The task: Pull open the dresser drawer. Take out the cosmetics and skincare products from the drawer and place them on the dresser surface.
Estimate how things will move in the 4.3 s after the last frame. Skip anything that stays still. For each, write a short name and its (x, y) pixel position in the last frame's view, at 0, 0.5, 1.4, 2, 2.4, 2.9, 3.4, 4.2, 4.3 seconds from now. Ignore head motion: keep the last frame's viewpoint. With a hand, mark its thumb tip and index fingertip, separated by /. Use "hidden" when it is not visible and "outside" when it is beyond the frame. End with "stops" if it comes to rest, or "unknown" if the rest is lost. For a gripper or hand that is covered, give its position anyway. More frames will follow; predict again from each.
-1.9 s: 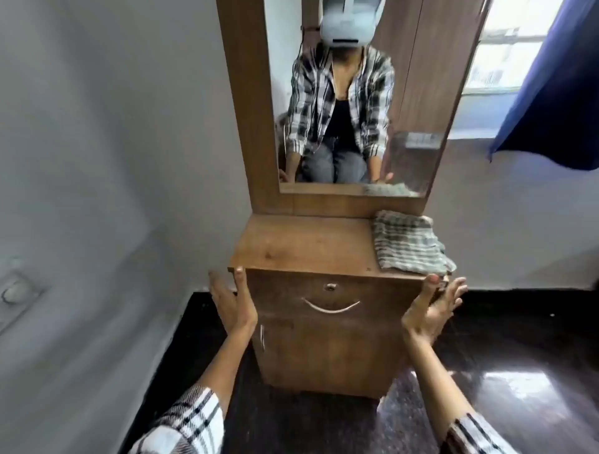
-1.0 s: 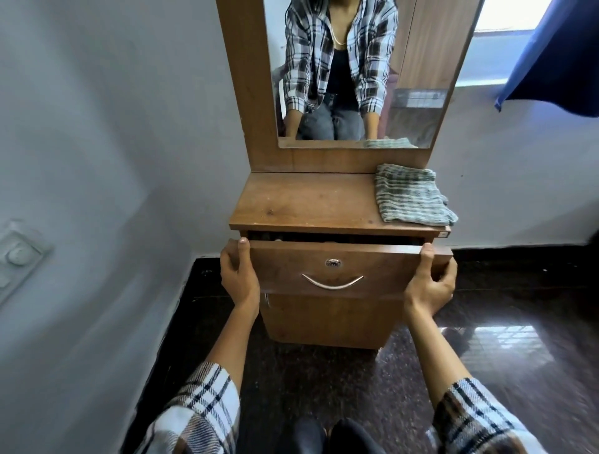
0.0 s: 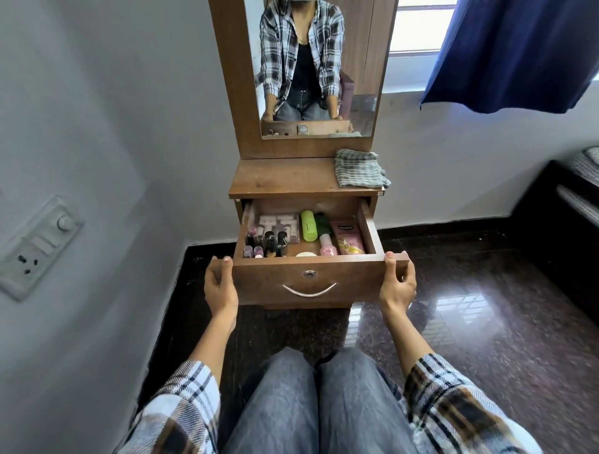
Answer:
wooden dresser drawer: (309, 257) (310, 267) (311, 269) stops
mauve nail polish with black cap: (283, 241) (283, 241) (283, 241) (283, 241) (283, 241) (283, 241) (283, 241) (277, 240) (275, 227)
left hand: (228, 258)/(218, 256) (225, 271)/(214, 268) (223, 275)/(214, 273) (200, 218)/(193, 221) (208, 171)/(193, 172) (241, 204)/(224, 183) (258, 236)/(264, 221) (271, 235)/(275, 232) (268, 219)/(273, 216)
right hand: (390, 254)/(401, 251) (396, 267)/(403, 262) (396, 271)/(401, 271) (402, 220)/(415, 221) (362, 180)/(381, 175) (308, 199)/(328, 185) (283, 243)/(286, 222) (282, 237)/(277, 232) (280, 221)/(275, 214)

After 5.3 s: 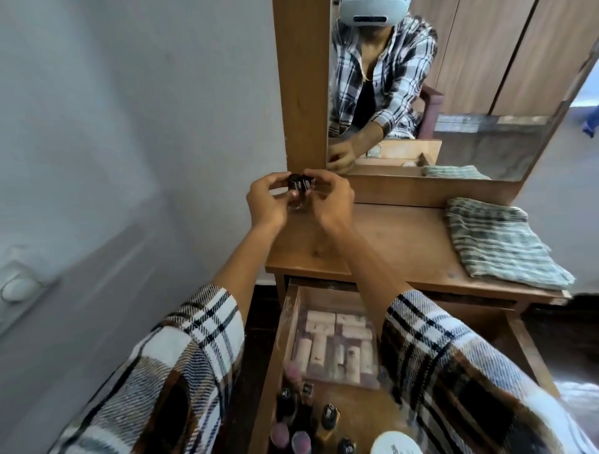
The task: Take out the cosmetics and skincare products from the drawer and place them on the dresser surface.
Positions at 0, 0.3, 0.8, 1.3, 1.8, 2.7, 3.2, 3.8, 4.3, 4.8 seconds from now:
gold nail polish with black cap: (327, 424) (327, 424) (327, 424) (327, 424) (327, 424) (344, 354) (295, 198) (292, 198) (293, 195) (290, 212)
green nail polish with black cap: (346, 447) (346, 447) (346, 447) (346, 447) (346, 447) (367, 364) (306, 208) (303, 202) (304, 198) (305, 213)
left hand: (293, 192)/(287, 176) (292, 190)/(286, 174) (289, 189)/(285, 175) (292, 210)/(273, 181) (326, 411)/(334, 370) (347, 333)/(353, 306) (290, 184)/(295, 168) (291, 197)/(287, 182) (291, 193)/(288, 188) (287, 260)/(269, 241)
right hand: (315, 194)/(309, 172) (312, 197)/(309, 176) (308, 192)/(307, 174) (333, 210)/(341, 184) (353, 399)/(356, 357) (359, 341)/(353, 323) (308, 193)/(304, 181) (305, 204)/(303, 193) (308, 202)/(305, 201) (345, 259)/(346, 235)

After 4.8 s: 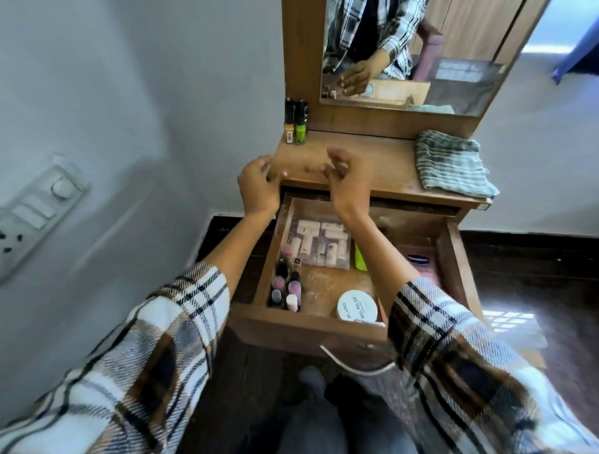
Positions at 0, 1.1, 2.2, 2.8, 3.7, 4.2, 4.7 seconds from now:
red lip balm with pink cap: (278, 285) (280, 275) (282, 150) (289, 136) (290, 127) stops
blue lip balm with pink cap: (295, 289) (294, 278) (292, 154) (299, 139) (299, 130) (301, 125) (301, 125)
left hand: (285, 171)/(271, 157) (275, 282)/(282, 274) (284, 128)/(277, 114) (286, 124)/(288, 114) (291, 131)/(283, 112) (269, 174)/(249, 145) (283, 284)/(282, 254)
right hand: (330, 169)/(332, 152) (303, 287)/(290, 274) (295, 136)/(293, 120) (300, 133)/(303, 114) (300, 135)/(304, 113) (313, 162)/(323, 131) (300, 288)/(303, 256)

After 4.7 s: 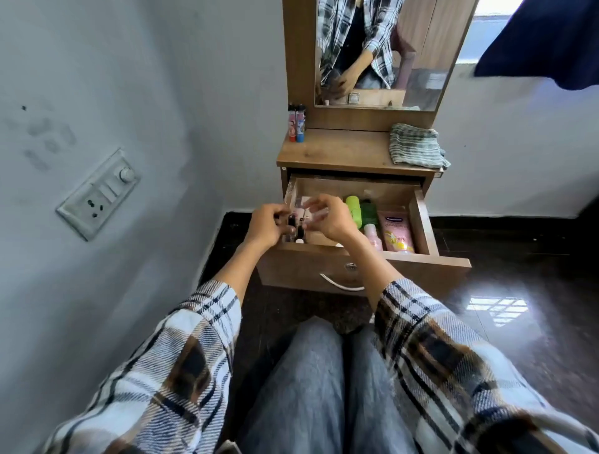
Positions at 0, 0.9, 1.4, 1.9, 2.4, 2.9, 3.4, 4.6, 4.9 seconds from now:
navy nail polish with grey cap: (288, 235) (288, 227) (291, 136) (290, 131) (291, 128) (290, 118) stops
dark nail polish with white cap: (299, 241) (299, 230) (303, 137) (298, 132) (300, 130) (299, 124) stops
pale nail polish with black cap: (291, 230) (291, 230) (291, 230) (291, 230) (291, 230) (291, 230) (291, 230) (293, 152) (290, 140)
maroon nail polish with black cap: (300, 236) (300, 236) (300, 236) (300, 236) (300, 236) (300, 236) (300, 236) (302, 151) (299, 138)
left hand: (293, 230)/(291, 211) (293, 231)/(294, 224) (296, 134)/(290, 125) (293, 128)/(288, 120) (293, 128)/(287, 117) (283, 143)/(271, 131) (290, 223)/(293, 208) (293, 134)/(293, 125) (289, 132)/(289, 123)
right hand: (305, 230)/(306, 210) (299, 229)/(298, 223) (302, 145)/(301, 132) (301, 136)/(299, 126) (301, 134)/(304, 126) (316, 144)/(320, 130) (305, 220)/(311, 210) (303, 140)/(303, 133) (299, 138)/(299, 125)

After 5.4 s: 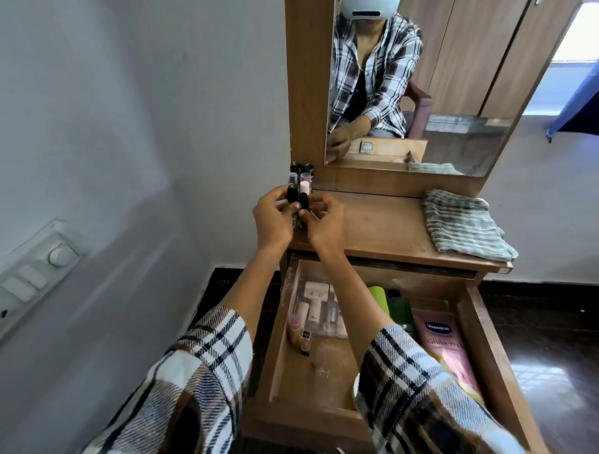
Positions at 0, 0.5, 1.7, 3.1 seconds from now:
yellow lip balm with pink cap: (295, 332) (295, 332) (299, 333) (291, 215)
brown lipstick with clear cap: (305, 342) (305, 342) (307, 340) (301, 224)
left hand: (292, 201)/(289, 185) (290, 202)/(279, 189) (295, 323)/(306, 311) (291, 222)/(287, 211)
right hand: (304, 209)/(307, 198) (308, 213)/(310, 198) (313, 341)/(310, 330) (308, 230)/(301, 212)

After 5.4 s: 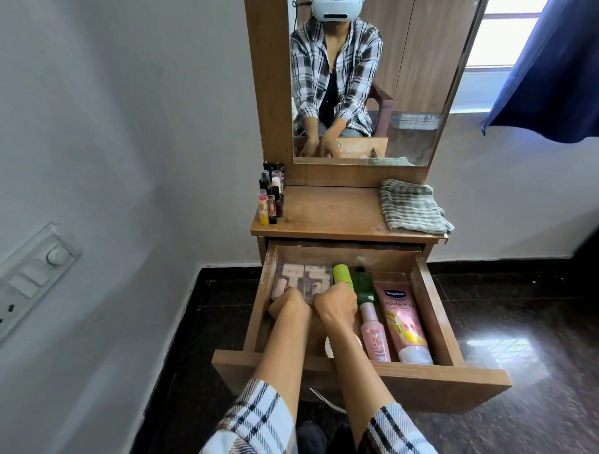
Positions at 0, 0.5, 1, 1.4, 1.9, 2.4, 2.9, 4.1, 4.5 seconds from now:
clear plastic case of cosmetics: (302, 283) (310, 283) (336, 227) (327, 211) (324, 205) (316, 196) (313, 192) (315, 198) (315, 198)
right hand: (325, 294)/(331, 293) (338, 287)/(349, 281) (369, 240)/(380, 231) (356, 227)/(360, 217) (351, 214)/(345, 216) (344, 203)/(336, 208) (337, 199)/(335, 203) (374, 310)/(377, 314) (377, 317)/(376, 315)

